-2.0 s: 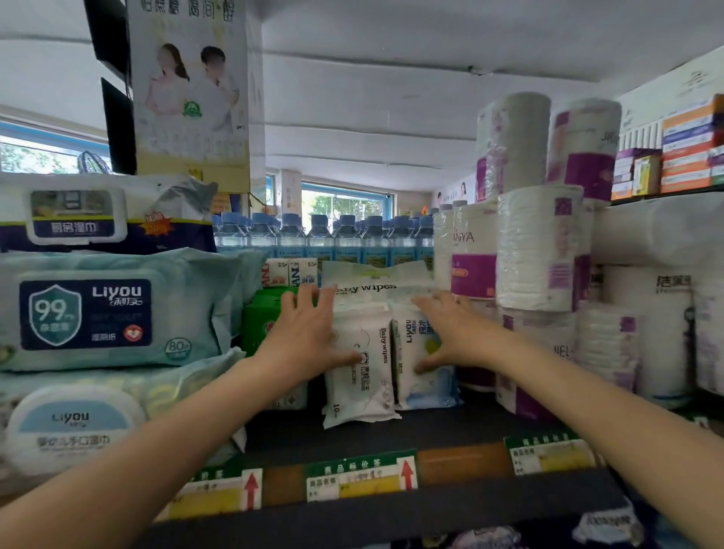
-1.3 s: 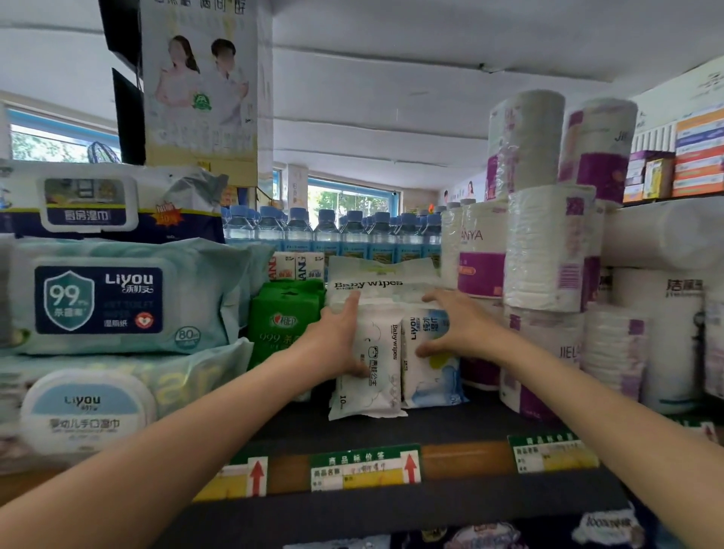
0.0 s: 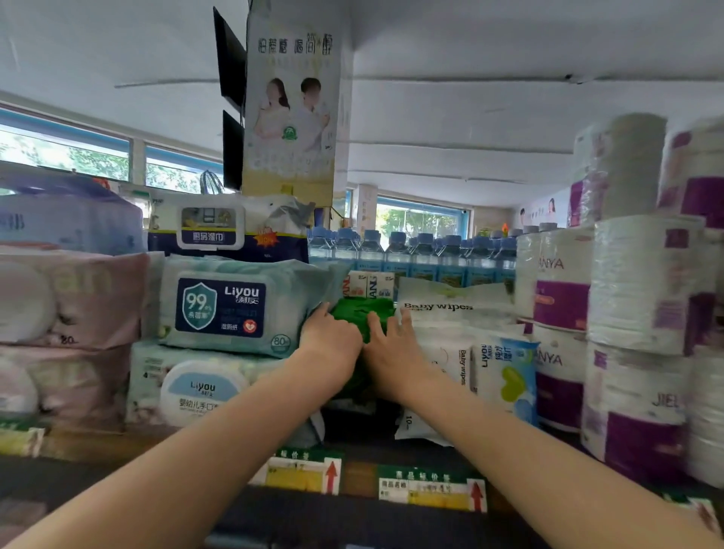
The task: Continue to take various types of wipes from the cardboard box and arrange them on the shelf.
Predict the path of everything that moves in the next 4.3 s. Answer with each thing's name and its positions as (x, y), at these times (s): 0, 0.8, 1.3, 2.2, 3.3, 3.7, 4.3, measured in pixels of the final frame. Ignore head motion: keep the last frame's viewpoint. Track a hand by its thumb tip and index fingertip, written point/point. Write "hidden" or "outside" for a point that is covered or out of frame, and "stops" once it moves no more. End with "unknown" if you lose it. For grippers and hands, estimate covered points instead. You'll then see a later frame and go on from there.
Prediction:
white and navy kitchen wipes pack: (224, 228) (224, 228) (224, 228) (218, 227) (214, 230) (206, 230) (197, 226)
teal Liyou 99% wipes pack: (232, 306) (232, 306) (218, 306) (192, 302) stops
left hand: (345, 340)/(346, 334) (217, 247)/(240, 214) (162, 322)/(211, 258) (116, 235)/(134, 203) (108, 235)/(150, 202) (91, 234)/(135, 209) outside/(21, 234)
right hand: (354, 377)/(346, 314) (258, 222)/(277, 215) (243, 354)/(257, 256) (188, 241)/(221, 193) (234, 226)/(241, 192) (232, 217)/(242, 194) (27, 306)/(67, 247)

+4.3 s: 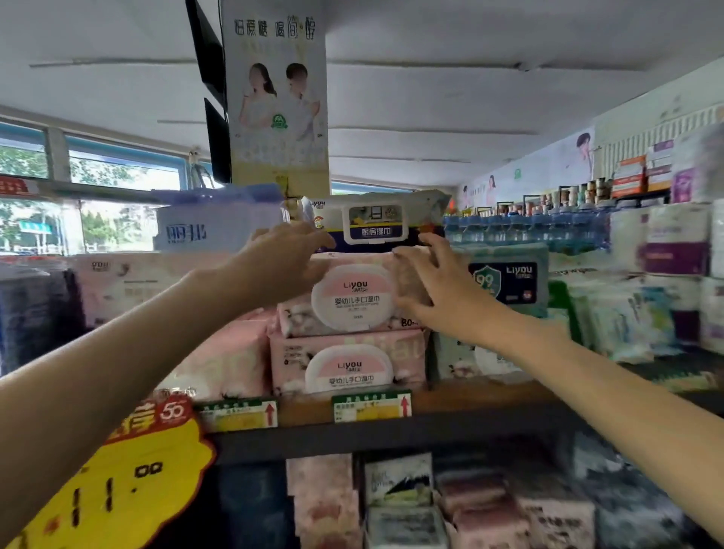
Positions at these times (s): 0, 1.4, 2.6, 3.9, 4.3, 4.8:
teal Liyou 99% wipes pack: (503, 281) (497, 281) (491, 280) (478, 283) stops
small white baby wipes pack: (617, 323) (617, 323) (617, 323) (619, 326) (620, 325) (642, 323)
left hand: (334, 260)/(339, 239) (456, 305)/(477, 232) (484, 331)/(507, 261) (603, 342)/(581, 323) (600, 324)/(582, 314) outside
right hand: (392, 297)/(393, 247) (525, 305)/(539, 273) (512, 264)/(518, 269) (624, 339)/(620, 280) (624, 331)/(612, 287) outside

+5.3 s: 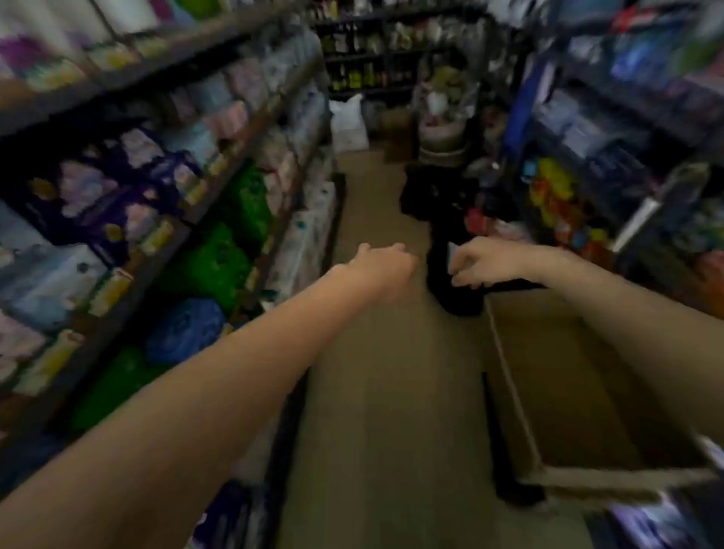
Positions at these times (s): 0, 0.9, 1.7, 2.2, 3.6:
brown cardboard box: (588, 391) (598, 379) (379, 118) (362, 72) (367, 27)
left hand: (400, 278)/(406, 269) (520, 401)/(518, 374) (383, 104)/(374, 97) (349, 73)/(342, 68) (366, 24)/(368, 17)
right hand: (450, 281)/(445, 278) (526, 396)/(518, 394) (391, 111)/(383, 96) (362, 77)/(365, 74) (369, 24)/(373, 26)

